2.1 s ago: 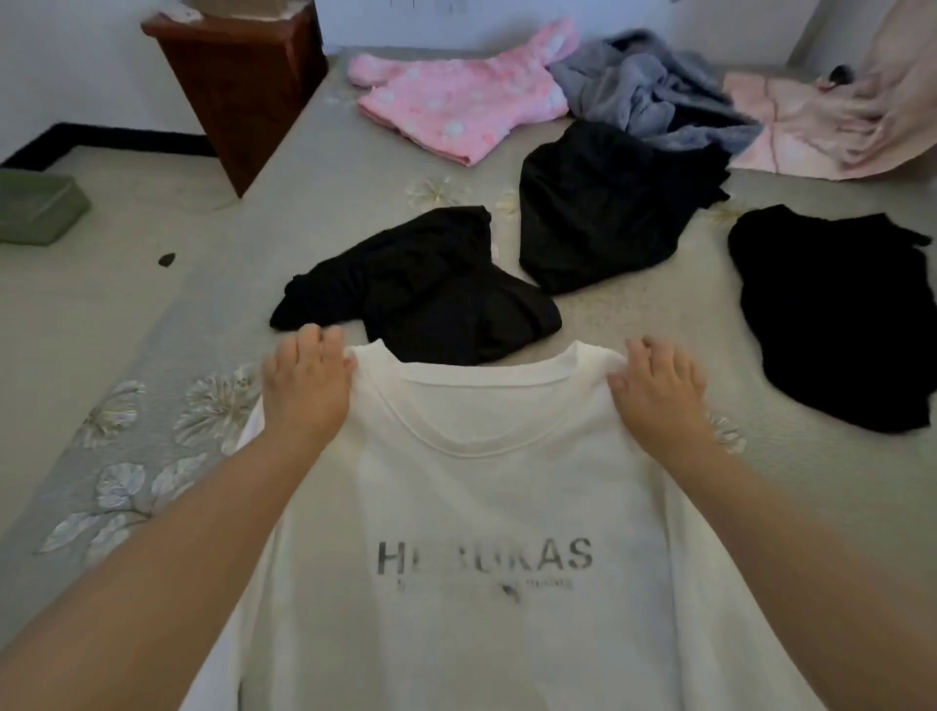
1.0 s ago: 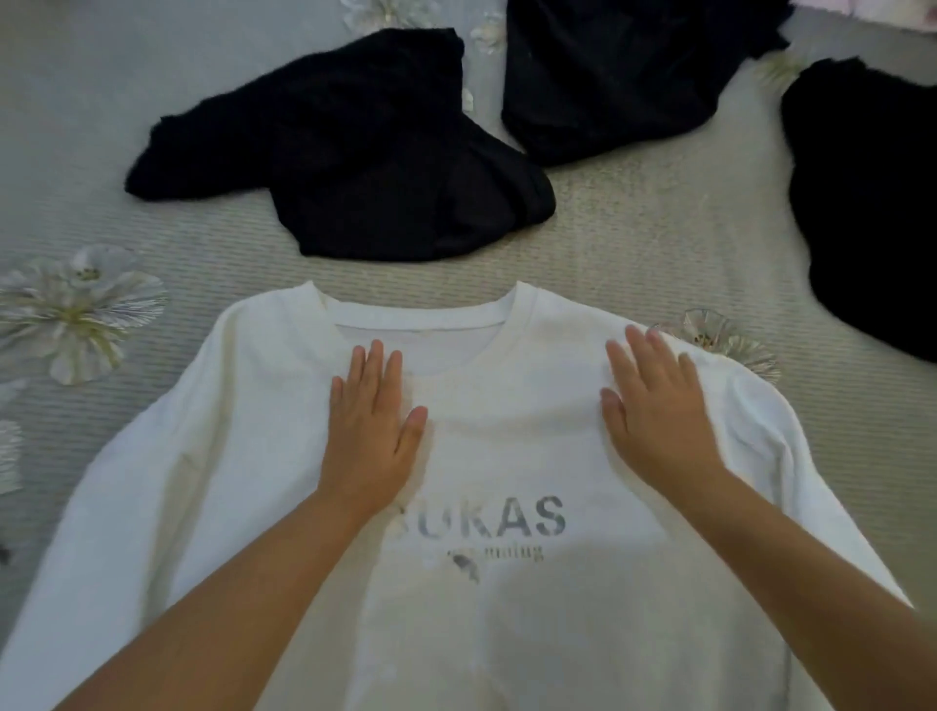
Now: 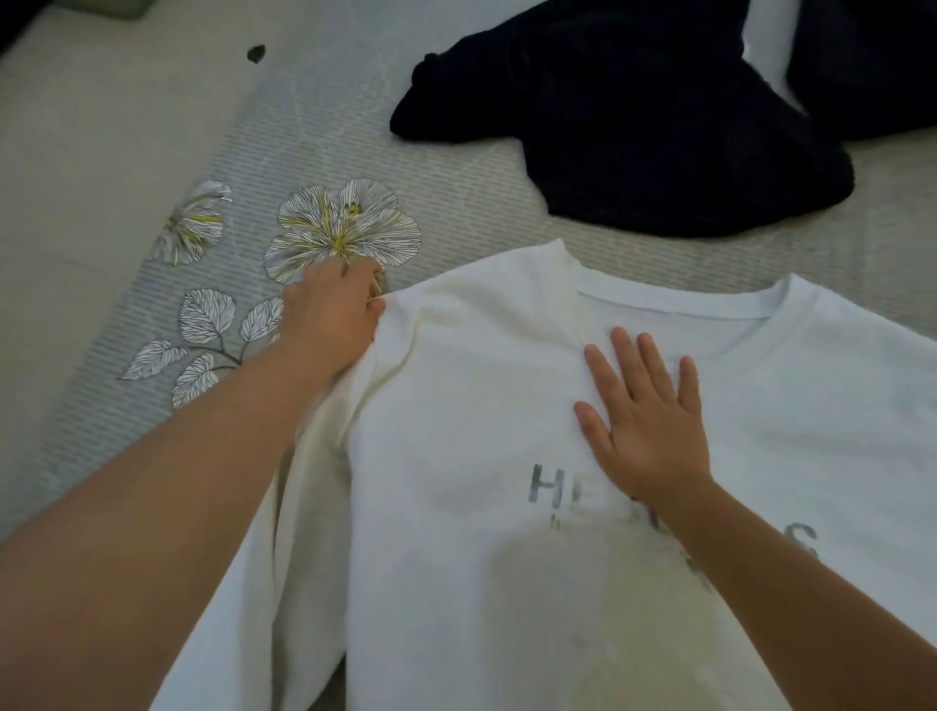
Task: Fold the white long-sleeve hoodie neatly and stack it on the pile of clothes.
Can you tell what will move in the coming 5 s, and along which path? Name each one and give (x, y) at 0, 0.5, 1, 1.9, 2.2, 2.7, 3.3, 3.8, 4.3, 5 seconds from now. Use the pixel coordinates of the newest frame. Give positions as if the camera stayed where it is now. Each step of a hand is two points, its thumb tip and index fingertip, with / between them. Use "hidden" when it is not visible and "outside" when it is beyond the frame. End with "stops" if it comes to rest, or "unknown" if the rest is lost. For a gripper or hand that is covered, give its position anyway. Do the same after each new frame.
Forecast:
white long-sleeve sweatshirt: (644, 601) (664, 704) outside outside outside (832, 695) outside outside outside outside
left hand: (371, 295)/(362, 273) (675, 668)/(630, 604) outside (584, 685)/(555, 621) (818, 549)/(812, 479) outside outside (720, 678)/(608, 545) outside outside
right hand: (585, 403)/(591, 341) outside outside outside outside outside outside outside outside outside

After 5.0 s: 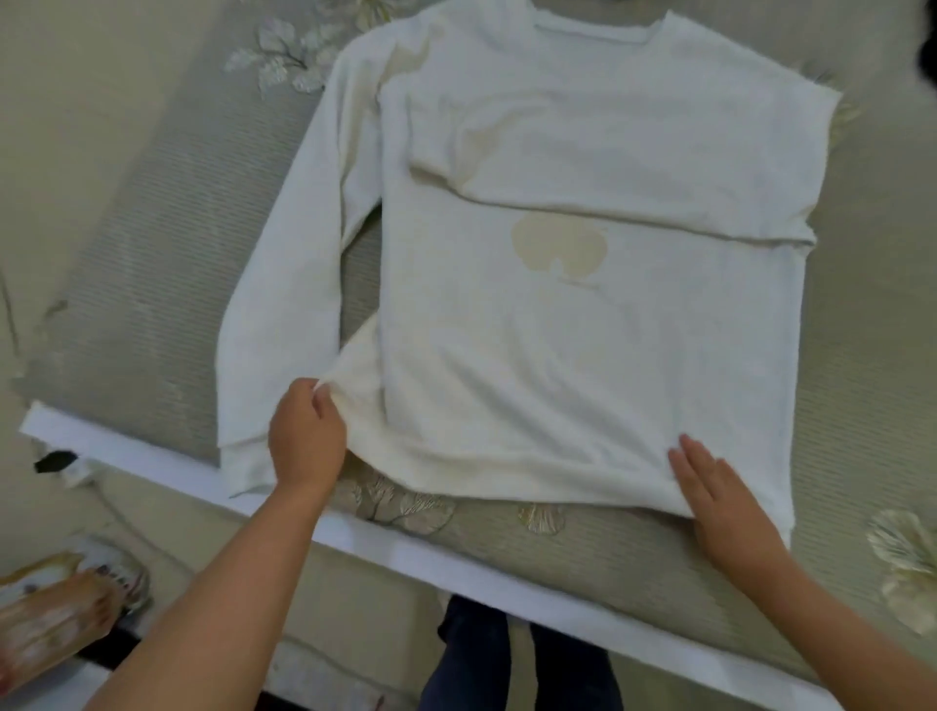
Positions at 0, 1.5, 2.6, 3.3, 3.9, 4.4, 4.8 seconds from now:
white long-sleeve sweatshirt: (586, 264) (389, 212) (419, 162) (570, 266) (572, 223) (568, 238) (566, 243)
left hand: (310, 386)/(317, 392) outside (220, 83)/(204, 81) (479, 130)/(487, 107) (425, 59)/(411, 76) (477, 152)/(436, 162) (462, 165)/(432, 152)
right hand: (727, 508)/(686, 444) (211, 247)/(202, 197) (341, 64)/(331, 56) (746, 221)/(775, 192) (791, 128)/(788, 130) (672, 181)/(690, 214) (700, 184)/(718, 199)

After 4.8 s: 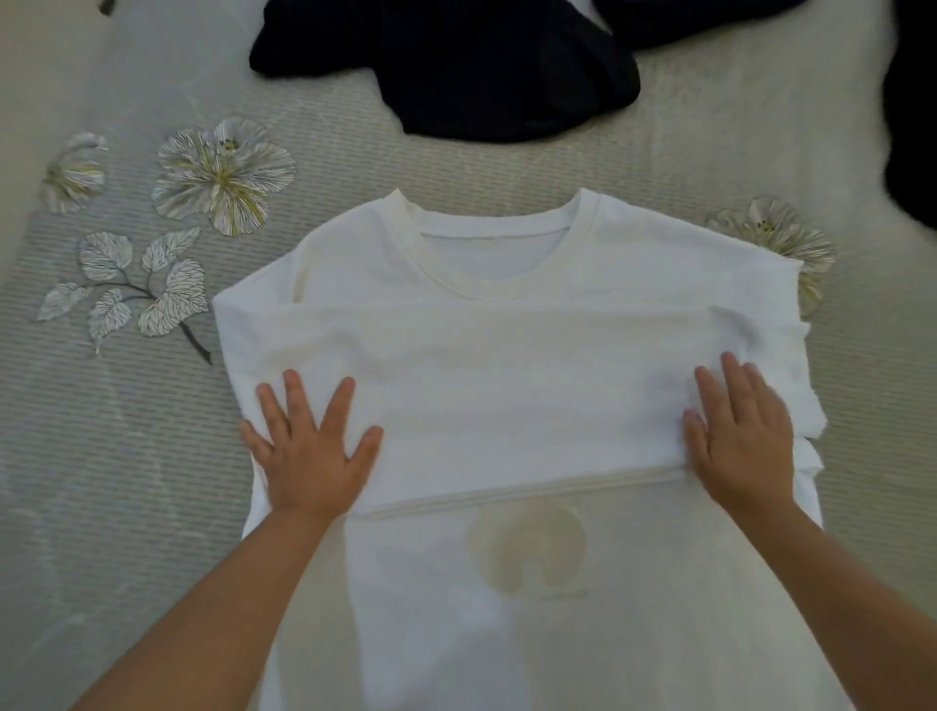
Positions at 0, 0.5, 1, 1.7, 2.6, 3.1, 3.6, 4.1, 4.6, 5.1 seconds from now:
white long-sleeve sweatshirt: (527, 506) (537, 560) (572, 652) outside outside (563, 629) (546, 516) (540, 508) (573, 506) (571, 533)
left hand: (378, 427)/(340, 380) (497, 662)/(456, 589) outside outside outside (298, 450)/(368, 388) (339, 326)/(348, 304) (454, 438)/(432, 391) (420, 668)/(363, 603) (193, 661)/(202, 667)
right hand: (679, 406)/(697, 395) (687, 592)/(691, 538) outside outside outside (932, 509)/(880, 417) (792, 326)/(776, 283) (673, 418)/(675, 372) (688, 642)/(685, 573) (635, 666)/(658, 610)

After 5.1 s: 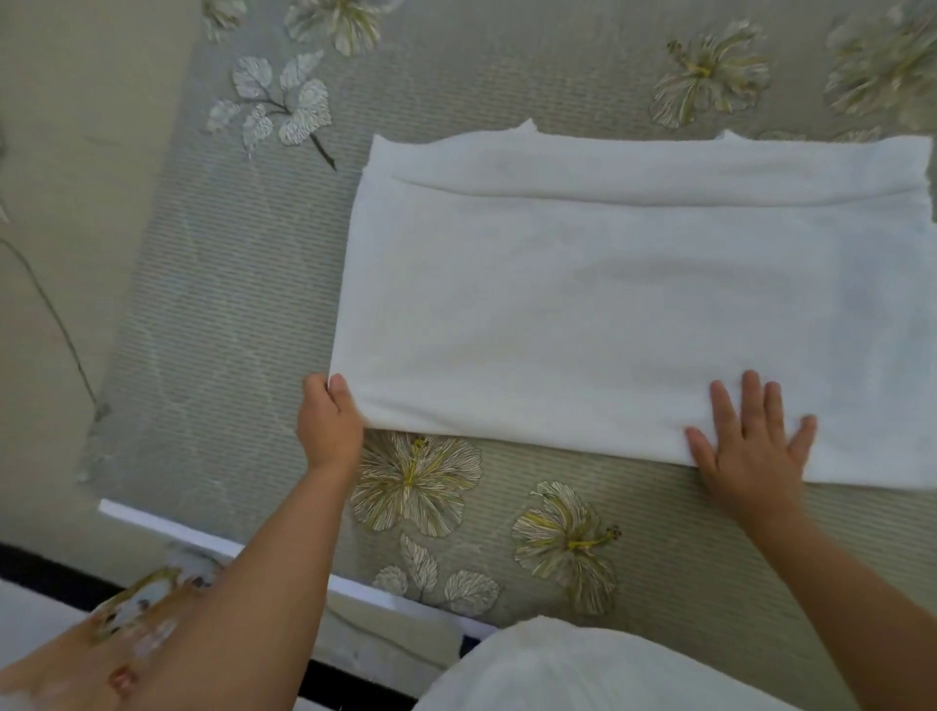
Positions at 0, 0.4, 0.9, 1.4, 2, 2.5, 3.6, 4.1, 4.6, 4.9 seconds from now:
white long-sleeve sweatshirt: (637, 308) (658, 309) (793, 302) (875, 348) outside (786, 380) (742, 325) hidden hidden outside
left hand: (331, 376)/(335, 388) (387, 380)/(384, 332) (770, 275)/(802, 245) (887, 231)/(906, 235) outside (600, 264)/(612, 279) (560, 320)/(596, 316) outside unknown
right hand: (682, 414)/(710, 404) (811, 414)/(857, 394) (914, 462)/(907, 480) (899, 425)/(881, 445) outside (663, 508)/(651, 466) (623, 519)/(658, 460) outside unknown

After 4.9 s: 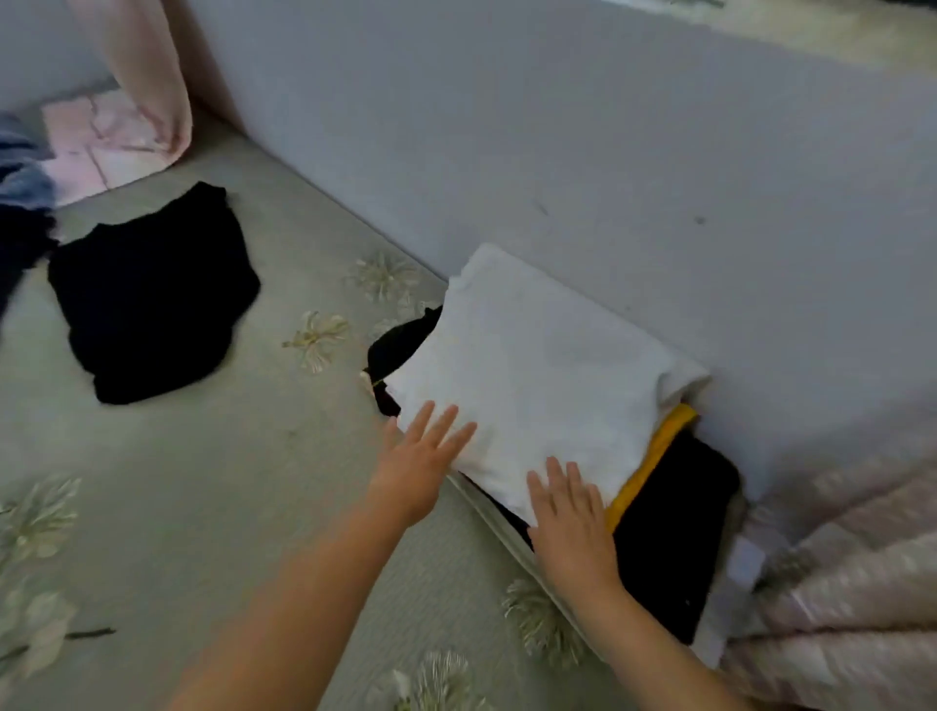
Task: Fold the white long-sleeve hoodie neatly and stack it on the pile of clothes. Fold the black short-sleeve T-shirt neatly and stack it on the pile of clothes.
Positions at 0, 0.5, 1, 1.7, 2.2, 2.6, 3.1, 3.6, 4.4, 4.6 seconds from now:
white long-sleeve sweatshirt: (542, 378) (184, 611) stops
left hand: (429, 455)/(467, 406) (337, 542)/(344, 501) outside outside outside outside outside outside outside outside
right hand: (536, 555)/(540, 480) (428, 569)/(443, 528) outside outside outside outside outside outside outside outside

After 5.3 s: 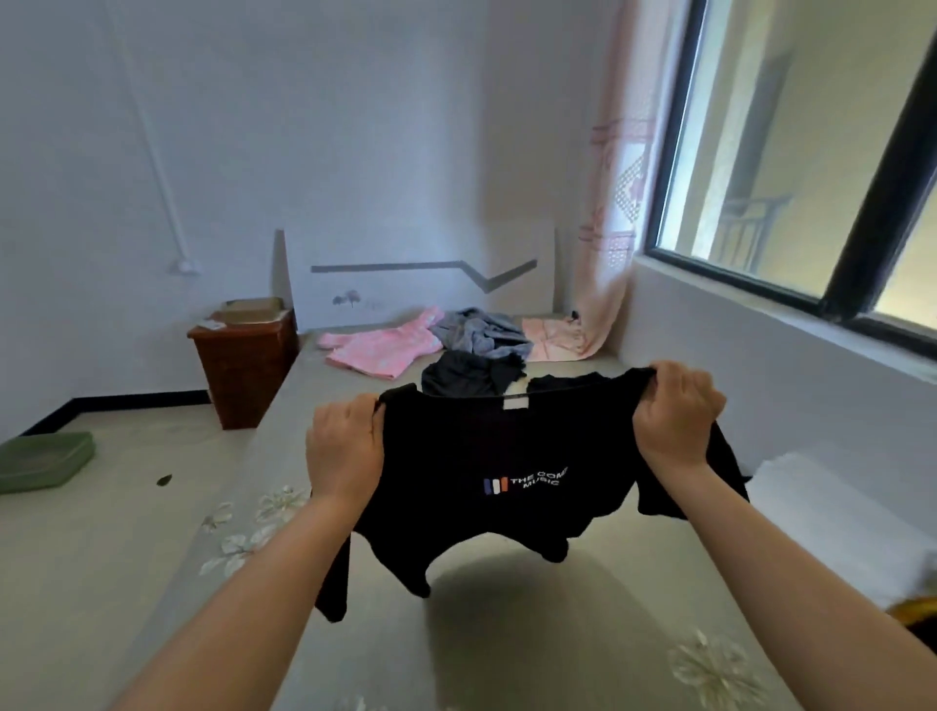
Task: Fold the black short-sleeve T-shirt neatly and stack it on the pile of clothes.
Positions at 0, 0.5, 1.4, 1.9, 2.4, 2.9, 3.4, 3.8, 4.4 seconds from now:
black short-sleeve T-shirt with logo: (512, 469) (468, 615) (457, 564) (430, 563) (427, 580) (441, 585) (444, 581) (443, 597) (432, 583)
left hand: (383, 400)/(369, 417) (321, 375)/(293, 385) (377, 488)/(366, 494) (364, 501)/(356, 497) (442, 568)/(430, 571) (471, 568)/(459, 565) (435, 560)/(426, 548) (330, 589)/(299, 597) (327, 529)/(317, 536)
right hand: (656, 395)/(652, 383) (672, 363)/(666, 355) (519, 481)/(522, 488) (481, 491)/(480, 485) (538, 543)/(543, 541) (570, 546)/(585, 552) (477, 576)/(484, 562) (486, 554)/(497, 550) (410, 565)/(409, 550)

